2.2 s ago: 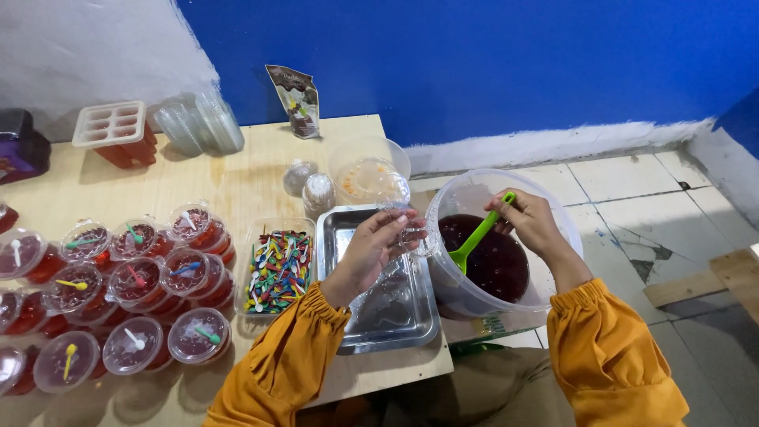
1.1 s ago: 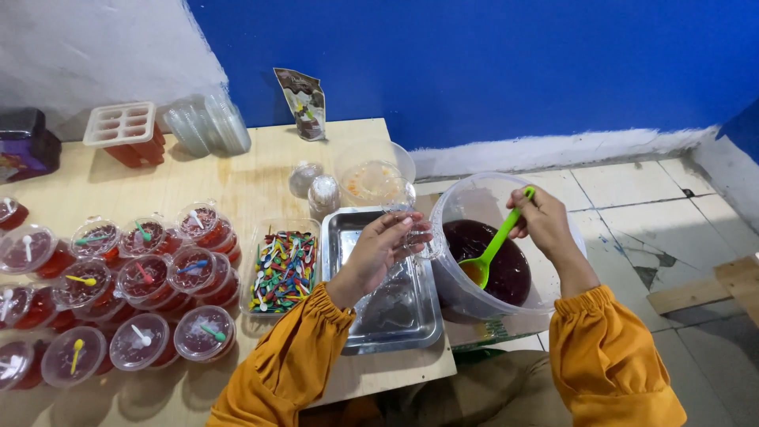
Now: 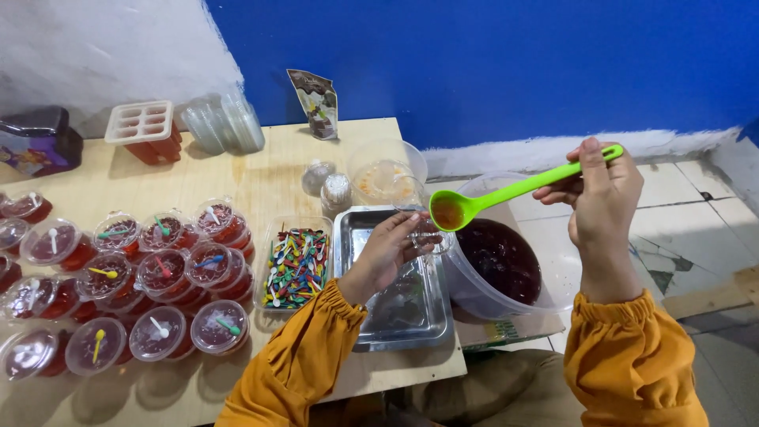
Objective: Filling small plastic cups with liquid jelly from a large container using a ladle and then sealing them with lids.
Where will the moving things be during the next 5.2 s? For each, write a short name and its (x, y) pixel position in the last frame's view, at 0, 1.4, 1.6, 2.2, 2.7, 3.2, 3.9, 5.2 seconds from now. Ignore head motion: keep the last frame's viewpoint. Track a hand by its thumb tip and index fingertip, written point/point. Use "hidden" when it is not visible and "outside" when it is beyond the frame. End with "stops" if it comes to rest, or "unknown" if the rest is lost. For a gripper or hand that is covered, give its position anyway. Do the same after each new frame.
green plastic ladle: (504, 195) (543, 199) (519, 216) (524, 238) (533, 209) (497, 196) (494, 194) (416, 288)
small clear plastic cup with hinged lid: (428, 235) (432, 243) (430, 242) (431, 242) (429, 241) (427, 244) (428, 239) (372, 244)
left hand: (417, 219)/(429, 214) (420, 221)/(431, 217) (420, 216)/(429, 215) (419, 217)/(428, 216) (418, 217)/(431, 215) (417, 218)/(424, 218) (413, 218)/(422, 217) (355, 222)/(367, 219)
right hand: (592, 136)/(576, 156) (628, 177)/(604, 186) (577, 186)/(565, 197) (580, 188)/(562, 205) (622, 148)/(594, 168) (580, 148)/(555, 162) (579, 173)/(554, 176) (434, 217)/(438, 208)

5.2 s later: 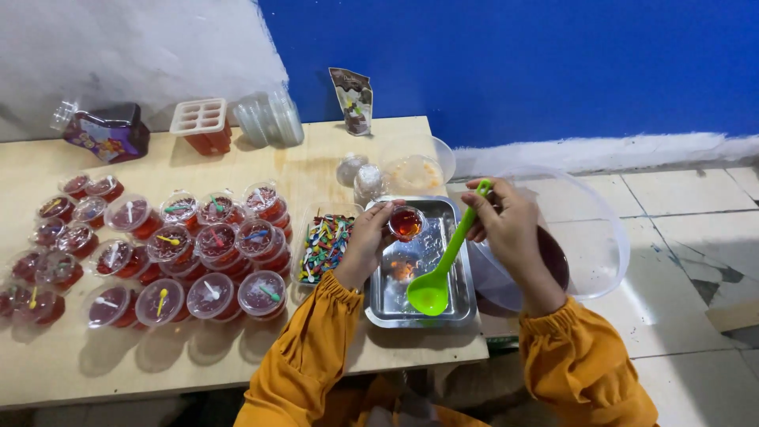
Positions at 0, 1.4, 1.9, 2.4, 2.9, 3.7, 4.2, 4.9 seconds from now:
green plastic ladle: (446, 261) (424, 284) stops
small clear plastic cup with hinged lid: (406, 224) (408, 234) (411, 230) (411, 229) (415, 229) (416, 228) (416, 226) (421, 225)
left hand: (392, 203)/(402, 201) (399, 208)/(407, 210) (398, 207)/(409, 201) (382, 197)/(411, 200) (406, 217)/(412, 205) (406, 220)/(408, 204) (405, 217)/(405, 200) (409, 209)/(415, 209)
right hand: (465, 195)/(469, 189) (413, 215)/(411, 203) (422, 221)/(423, 200) (428, 217)/(422, 205) (427, 214)/(422, 208) (427, 212)/(427, 232) (428, 210)/(424, 213) (432, 212)/(424, 214)

